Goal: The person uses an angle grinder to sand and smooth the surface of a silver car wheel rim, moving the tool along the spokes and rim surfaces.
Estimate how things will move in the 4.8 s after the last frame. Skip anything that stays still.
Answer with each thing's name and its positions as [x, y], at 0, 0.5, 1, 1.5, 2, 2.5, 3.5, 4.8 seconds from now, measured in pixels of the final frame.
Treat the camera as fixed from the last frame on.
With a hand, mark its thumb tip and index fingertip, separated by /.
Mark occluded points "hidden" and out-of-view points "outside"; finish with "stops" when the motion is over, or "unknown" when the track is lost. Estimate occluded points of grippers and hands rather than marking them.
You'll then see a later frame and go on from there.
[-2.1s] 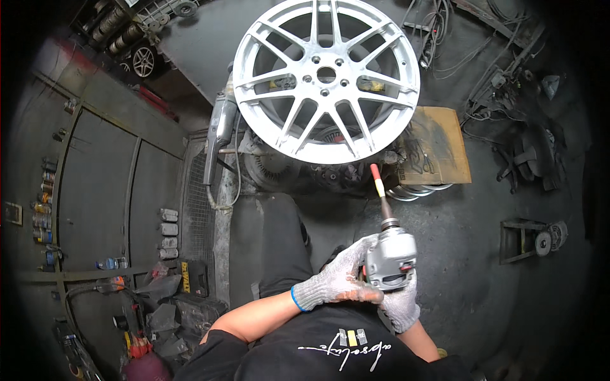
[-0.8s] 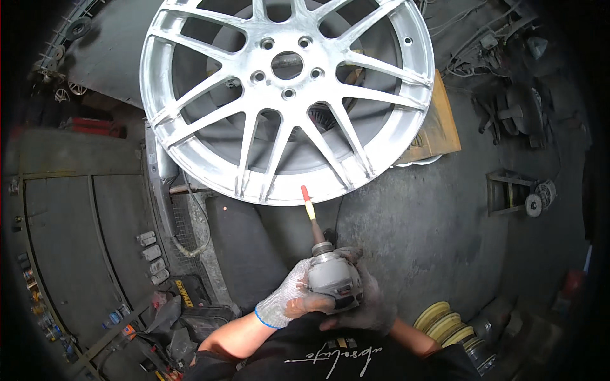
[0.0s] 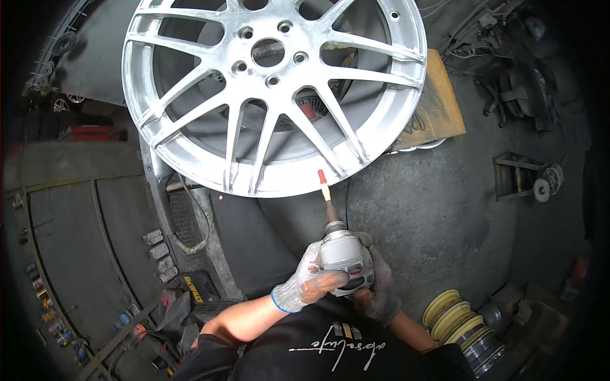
silver alloy wheel rim: [268, 54] [268, 54] [268, 54] [268, 54] [268, 54] [277, 53] [271, 63] [288, 65]
angle grinder with red sanding tip: [344, 257] [343, 260] [350, 256] [337, 259] [373, 270] [404, 276] [408, 283] [324, 225]
left hand: [322, 243]/[345, 241] [332, 248]/[347, 246] [344, 249]/[355, 243] [334, 258]/[345, 247] [304, 249]/[313, 231] [157, 140]/[158, 132] [91, 154]/[105, 140] [148, 87]/[161, 94]
right hand: [352, 291]/[353, 245] [345, 294]/[348, 249] [351, 292]/[359, 242] [341, 294]/[349, 246] [375, 306]/[368, 256] [422, 306]/[399, 246] [438, 302]/[395, 255] [350, 261]/[325, 192]

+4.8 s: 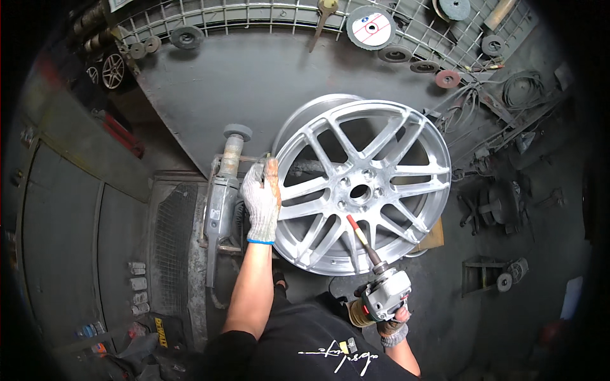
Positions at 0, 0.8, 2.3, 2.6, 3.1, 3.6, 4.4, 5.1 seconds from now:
angle grinder with red sanding tip: [383, 296] [364, 268] [373, 254] [371, 247] [369, 242] [365, 245] [362, 246] [336, 257]
left hand: [273, 162]/[272, 170] [351, 274]/[353, 270] [336, 256]/[348, 247] [338, 240]/[350, 238] [339, 237]/[347, 233] [332, 242]/[341, 239] [325, 244]/[339, 241] [298, 256]/[317, 250]
right hand: [404, 310]/[379, 279] [367, 296]/[377, 249] [428, 249]/[422, 218] [427, 242]/[421, 211] [425, 236]/[419, 207] [421, 235]/[415, 209] [417, 239]/[410, 210] [399, 247]/[392, 218]

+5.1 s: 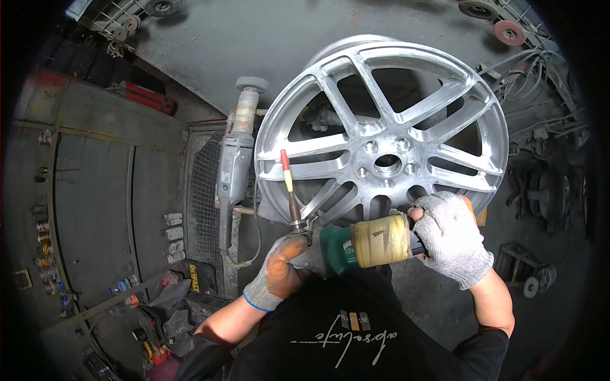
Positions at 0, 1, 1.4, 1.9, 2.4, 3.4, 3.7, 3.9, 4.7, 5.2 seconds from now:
angle grinder with red sanding tip: [339, 250] [343, 256] [348, 236] [353, 231] [331, 240] [351, 231] [355, 230] [339, 239] [356, 228] [327, 242]
left hand: [297, 241]/[326, 231] [309, 239]/[323, 230] [350, 240]/[358, 211] [348, 230]/[356, 211] [323, 240]/[332, 221] [336, 219]/[356, 215] [356, 237]/[364, 218] [325, 229]/[345, 222] [347, 227]/[358, 212] [338, 270]/[335, 226]
right hand: [420, 250]/[416, 216] [367, 274]/[378, 235] [350, 274]/[372, 232] [352, 271]/[374, 230] [339, 278]/[356, 231] [346, 269]/[366, 227] [349, 267]/[370, 226] [343, 272]/[361, 228] [357, 263]/[375, 224] [341, 279]/[355, 231]

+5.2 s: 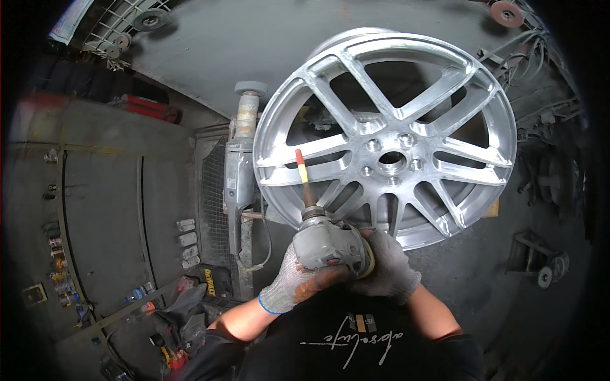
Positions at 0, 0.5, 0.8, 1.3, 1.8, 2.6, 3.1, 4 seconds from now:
angle grinder with red sanding tip: [330, 246] [331, 246] [357, 232] [350, 237] [311, 254] [356, 225] [332, 244] [352, 232]
left hand: [341, 274]/[336, 230] [328, 258]/[335, 228] [360, 247]/[360, 214] [331, 231]/[347, 220] [290, 241]/[312, 232] [348, 222]/[354, 203] [314, 244]/[329, 228] [338, 227]/[349, 209]
right hand: [347, 282]/[359, 232] [339, 288]/[351, 233] [373, 271]/[374, 224] [368, 272]/[369, 226] [329, 292]/[341, 236] [376, 266]/[375, 226] [353, 284]/[356, 230] [370, 273]/[370, 224]

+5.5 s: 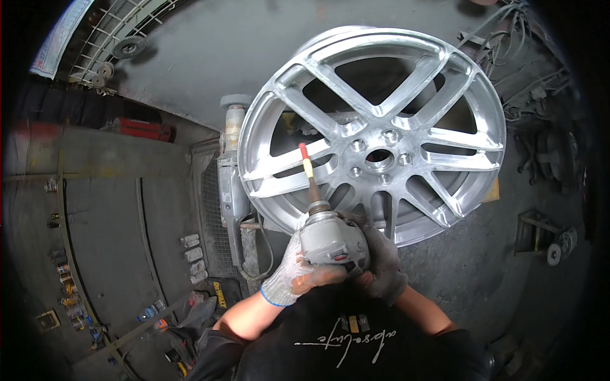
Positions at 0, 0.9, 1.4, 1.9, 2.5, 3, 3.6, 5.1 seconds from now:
angle grinder with red sanding tip: [333, 242] [331, 239] [314, 250] [347, 228] [351, 227] [326, 245] [318, 248] [302, 251]
left hand: [315, 235]/[333, 220] [312, 231]/[329, 220] [306, 248]/[316, 226] [333, 222]/[340, 205] [334, 218]/[343, 206] [306, 236]/[326, 227] [295, 237]/[316, 222] [295, 253]/[304, 232]
right hand: [348, 286]/[351, 223] [353, 276]/[352, 222] [335, 287]/[337, 230] [374, 262]/[366, 218] [376, 263]/[368, 218] [347, 281]/[349, 230] [337, 288]/[336, 227] [326, 287]/[330, 237]

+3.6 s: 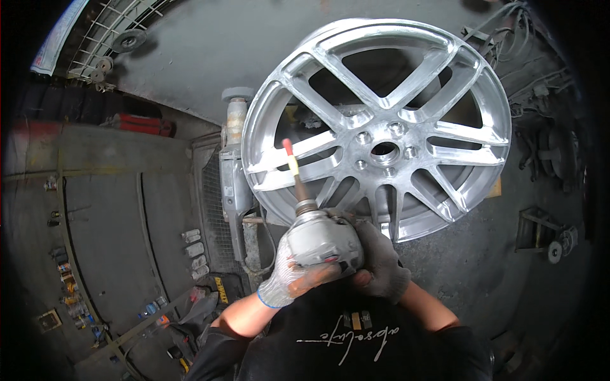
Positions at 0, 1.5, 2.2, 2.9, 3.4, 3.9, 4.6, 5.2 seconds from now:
angle grinder with red sanding tip: [323, 242] [307, 246] [357, 224] [354, 223] [348, 227] [352, 223] [347, 225] [314, 245]
left hand: [299, 231]/[321, 216] [300, 248]/[308, 226] [312, 190]/[363, 189] [308, 194]/[348, 181] [289, 194]/[351, 177] [310, 189]/[358, 183] [294, 193]/[350, 184] [254, 222]/[313, 190]
right hand: [343, 284]/[342, 220] [332, 282]/[335, 231] [385, 249]/[370, 203] [385, 254]/[370, 195] [373, 256]/[366, 206] [379, 251]/[372, 202] [377, 257]/[365, 205] [339, 281]/[337, 217]

